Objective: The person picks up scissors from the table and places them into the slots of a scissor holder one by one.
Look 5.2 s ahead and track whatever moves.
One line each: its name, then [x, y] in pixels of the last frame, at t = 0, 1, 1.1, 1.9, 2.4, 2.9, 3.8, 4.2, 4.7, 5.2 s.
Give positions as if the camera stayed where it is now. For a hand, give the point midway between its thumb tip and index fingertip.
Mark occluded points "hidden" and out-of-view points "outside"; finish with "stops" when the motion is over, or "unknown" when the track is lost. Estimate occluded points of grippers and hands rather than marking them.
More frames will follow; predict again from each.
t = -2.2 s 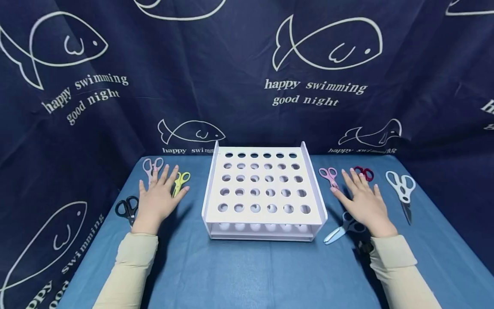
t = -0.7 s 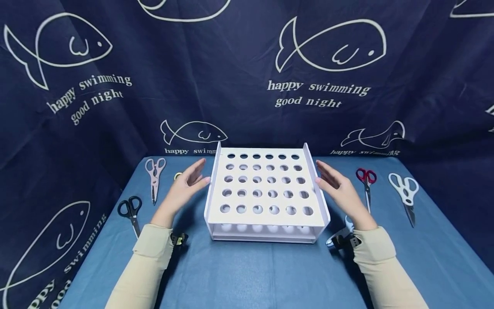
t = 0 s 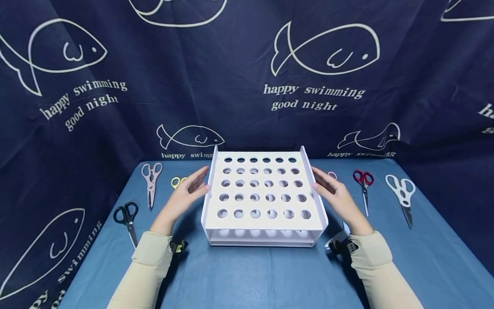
right hand: [317, 175] [317, 178] [317, 179] [319, 179] [338, 181] [358, 196] [364, 222] [363, 227] stops

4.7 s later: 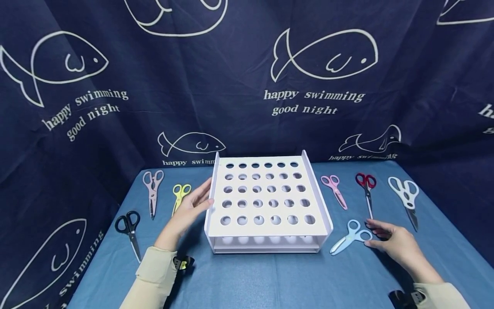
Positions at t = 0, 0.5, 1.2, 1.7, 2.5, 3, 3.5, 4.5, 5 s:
light blue scissors: [350, 237] [350, 235] [351, 227] [352, 223] [353, 213] [357, 195] [360, 173] [333, 141] [307, 140]

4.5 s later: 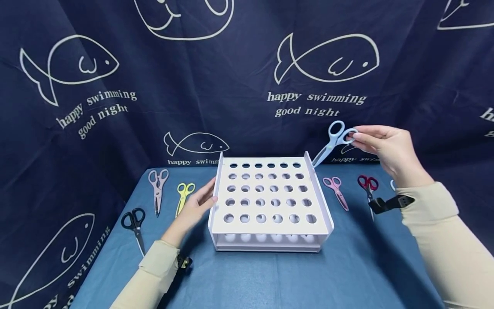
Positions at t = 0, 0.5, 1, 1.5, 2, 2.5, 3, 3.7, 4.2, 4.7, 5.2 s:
light blue scissors: [333, 142] [308, 141] [300, 141] [294, 143] [290, 149] [287, 155] [284, 159] stops
right hand: [360, 131] [332, 128] [322, 128] [314, 130] [307, 137] [302, 145] [299, 150] [298, 153] [299, 153] [301, 151] [304, 148]

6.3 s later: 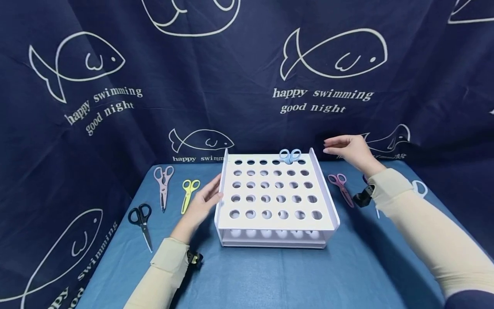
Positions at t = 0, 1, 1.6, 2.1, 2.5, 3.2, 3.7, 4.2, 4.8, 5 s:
small bright pink scissors: [342, 188] [342, 188] [342, 188] [342, 188] [342, 188] [342, 188] [342, 188] [344, 193] [347, 197] [349, 198]
right hand: [329, 146] [345, 157] [348, 169] [349, 173] [348, 175] [347, 178] [347, 178] [350, 182] [354, 182] [357, 185]

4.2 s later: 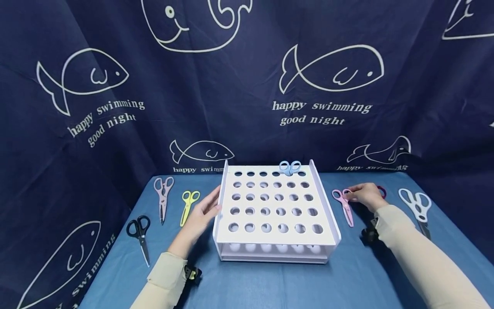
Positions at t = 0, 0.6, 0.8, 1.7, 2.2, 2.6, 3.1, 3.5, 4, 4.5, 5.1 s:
small bright pink scissors: [345, 204] [348, 208] [350, 209] [349, 201] [350, 183] [347, 166] [342, 150] [331, 145] [308, 145] [284, 144] [259, 149]
right hand: [352, 193] [356, 193] [358, 196] [360, 187] [365, 167] [364, 150] [362, 137] [352, 131] [326, 128] [300, 128] [273, 134]

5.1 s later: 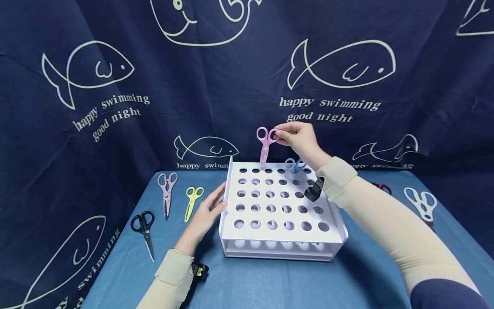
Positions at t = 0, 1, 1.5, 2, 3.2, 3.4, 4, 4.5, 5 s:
small bright pink scissors: [266, 146] [254, 156] [254, 161] [254, 166] stops
right hand: [280, 131] [266, 142] [265, 150] [264, 157] [267, 161] [268, 160] [274, 151] [289, 141] [315, 135]

